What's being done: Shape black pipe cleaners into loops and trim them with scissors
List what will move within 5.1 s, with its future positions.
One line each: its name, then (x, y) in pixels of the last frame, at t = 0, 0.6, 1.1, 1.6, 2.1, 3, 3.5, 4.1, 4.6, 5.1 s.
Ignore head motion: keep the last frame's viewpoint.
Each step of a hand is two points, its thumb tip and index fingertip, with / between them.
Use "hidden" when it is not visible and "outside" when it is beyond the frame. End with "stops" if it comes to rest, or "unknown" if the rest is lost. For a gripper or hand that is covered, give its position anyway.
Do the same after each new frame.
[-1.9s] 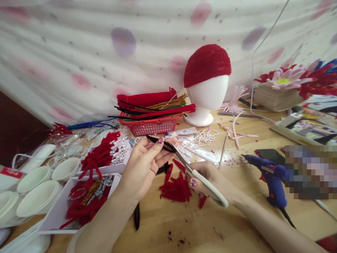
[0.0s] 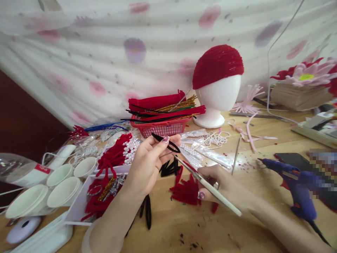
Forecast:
scissors with pale handles: (204, 183) (227, 151) (217, 168) (209, 174) (215, 172) (217, 152) (219, 152) (206, 163) (217, 155) hidden
black pipe cleaner loop: (166, 143) (174, 154) (171, 148) (167, 141) (160, 141) (139, 198) stops
black pipe cleaner loop: hidden hidden hidden hidden hidden hidden hidden (185, 175) (187, 164) (294, 169)
left hand: (169, 137)/(172, 135) (177, 144)/(182, 143) (174, 138)/(176, 130) (169, 136)/(170, 139) (168, 139)/(160, 133) (154, 172)/(150, 162) (168, 160)/(165, 150) (182, 177)/(187, 178) outside/(170, 222) unknown
right hand: (192, 193)/(204, 192) (219, 149)/(211, 165) (211, 169)/(207, 179) (204, 184)/(206, 190) (204, 172)/(205, 182) (206, 152)/(205, 161) (204, 153)/(207, 162) (189, 179)/(194, 173) (197, 168)/(203, 164) outside

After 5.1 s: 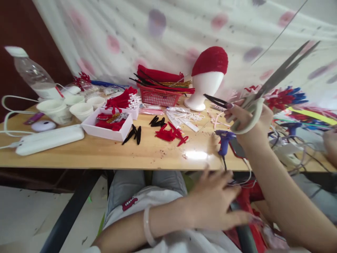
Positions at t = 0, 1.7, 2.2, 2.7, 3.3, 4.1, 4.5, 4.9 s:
scissors with pale handles: (261, 95) (224, 93) (201, 107) (181, 127) (188, 118) (186, 75) (184, 82) (179, 80)
black pipe cleaner loop: (217, 101) (195, 99) (179, 114) (161, 129) (152, 86) (155, 47) (146, 57) (151, 50)
left hand: (262, 225)/(243, 187) (158, 179)/(156, 184) (162, 201)/(170, 209) (160, 122)/(159, 127) (147, 79)/(149, 88) (152, 31)/(148, 48) (146, 44)/(141, 54) (147, 41)/(146, 49)
right hand: (228, 108)/(233, 109) (202, 101)/(209, 102) (184, 118)/(189, 117) (166, 129)/(170, 132) (182, 120)/(178, 128) (173, 79)/(178, 83) (181, 84)/(188, 84) (172, 82)/(171, 79)

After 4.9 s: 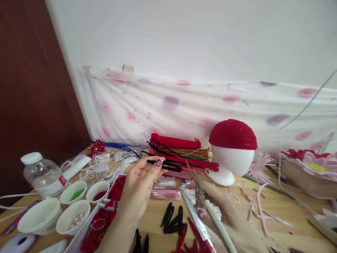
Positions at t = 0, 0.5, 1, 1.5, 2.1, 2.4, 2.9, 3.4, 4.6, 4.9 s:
scissors with pale handles: (206, 201) (191, 208) (190, 209) (191, 209) (191, 210) (192, 208) (192, 209) (194, 208) (200, 223) (201, 227)
black pipe cleaner loop: (165, 165) (153, 167) (153, 168) (153, 169) (156, 170) (155, 170) (157, 171) (158, 172) (156, 178) (156, 179)
left hand: (162, 159)/(159, 160) (149, 153)/(155, 163) (152, 156)/(157, 164) (152, 156)/(156, 165) (156, 158)/(161, 167) (155, 157)/(159, 166) (158, 158)/(162, 166) (158, 158)/(160, 166) (154, 161)/(158, 172) (158, 164)/(162, 176)
right hand: (196, 207)/(191, 189) (184, 228)/(184, 219) (180, 224)/(185, 220) (183, 228)/(185, 220) (179, 225)/(190, 220) (179, 225)/(188, 218) (185, 229)/(188, 219) (186, 227)/(193, 221) unknown

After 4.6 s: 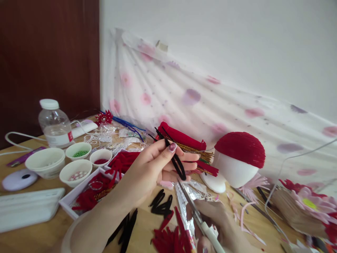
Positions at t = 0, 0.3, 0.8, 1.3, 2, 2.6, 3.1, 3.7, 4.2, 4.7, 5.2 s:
scissors with pale handles: (199, 214) (200, 218) (199, 215) (198, 213) (197, 211) (215, 194) (227, 193) (225, 198) (210, 215) stops
black pipe cleaner loop: (175, 160) (176, 161) (175, 160) (175, 160) (175, 159) (182, 166) (188, 170) (195, 175) (187, 169) (191, 172) (192, 173)
left hand: (178, 144)/(179, 156) (182, 148)/(182, 160) (182, 146)/(180, 158) (185, 149)/(182, 158) (179, 145)/(179, 156) (179, 148)/(181, 155) (185, 151)/(192, 160) (203, 170)/(202, 170) (198, 164)/(191, 162) (202, 169)/(195, 170) (201, 168)/(195, 170)

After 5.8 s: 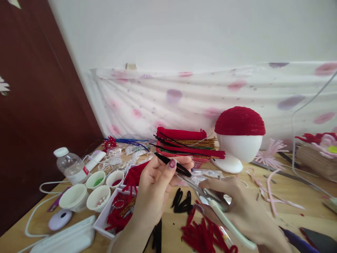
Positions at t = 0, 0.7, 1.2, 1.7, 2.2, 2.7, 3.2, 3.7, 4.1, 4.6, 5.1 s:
scissors with pale handles: (211, 201) (212, 207) (212, 206) (209, 204) (214, 205) (211, 203) (207, 199) (203, 196) stops
black pipe cleaner loop: (173, 164) (166, 164) (171, 168) (169, 164) (172, 166) (163, 159) (166, 162) stops
left hand: (175, 157)/(181, 158) (170, 156)/(173, 158) (177, 162)/(176, 167) (173, 158)/(175, 161) (176, 159)/(178, 162) (166, 153)/(169, 152) (168, 155)/(175, 154) (169, 154)/(173, 155) (170, 155)/(175, 157) (168, 155)/(174, 156) (172, 155)/(174, 157)
right hand: (197, 207)/(205, 209) (202, 214)/(208, 213) (200, 211)/(209, 215) (198, 210)/(205, 209) (201, 212)/(211, 212) (203, 213)/(206, 205) (201, 218)/(196, 208) (194, 213)/(199, 209) (197, 215)/(198, 210) (198, 213)/(203, 211) (195, 214)/(200, 211)

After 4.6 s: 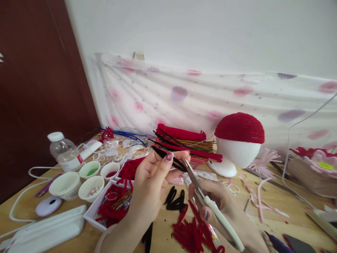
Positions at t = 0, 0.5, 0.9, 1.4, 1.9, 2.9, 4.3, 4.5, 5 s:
scissors with pale handles: (205, 198) (204, 198) (207, 202) (206, 204) (205, 203) (214, 197) (205, 199) stops
black pipe cleaner loop: (170, 159) (171, 159) (163, 155) (169, 160) (168, 159) (162, 153) (169, 160) stops
left hand: (174, 152)/(179, 154) (177, 152)/(178, 155) (168, 149)/(172, 150) (175, 153)/(177, 155) (174, 152)/(167, 160) (165, 148)/(170, 147) (177, 155)/(169, 164) (178, 155)/(169, 164) (178, 155)/(175, 159)
right hand: (200, 214)/(200, 211) (195, 214)/(197, 211) (199, 218)/(196, 208) (194, 219)/(201, 212) (197, 223)/(207, 215) (202, 213)/(197, 186) (194, 215)/(198, 207) (194, 216)/(202, 211) (192, 217)/(201, 209)

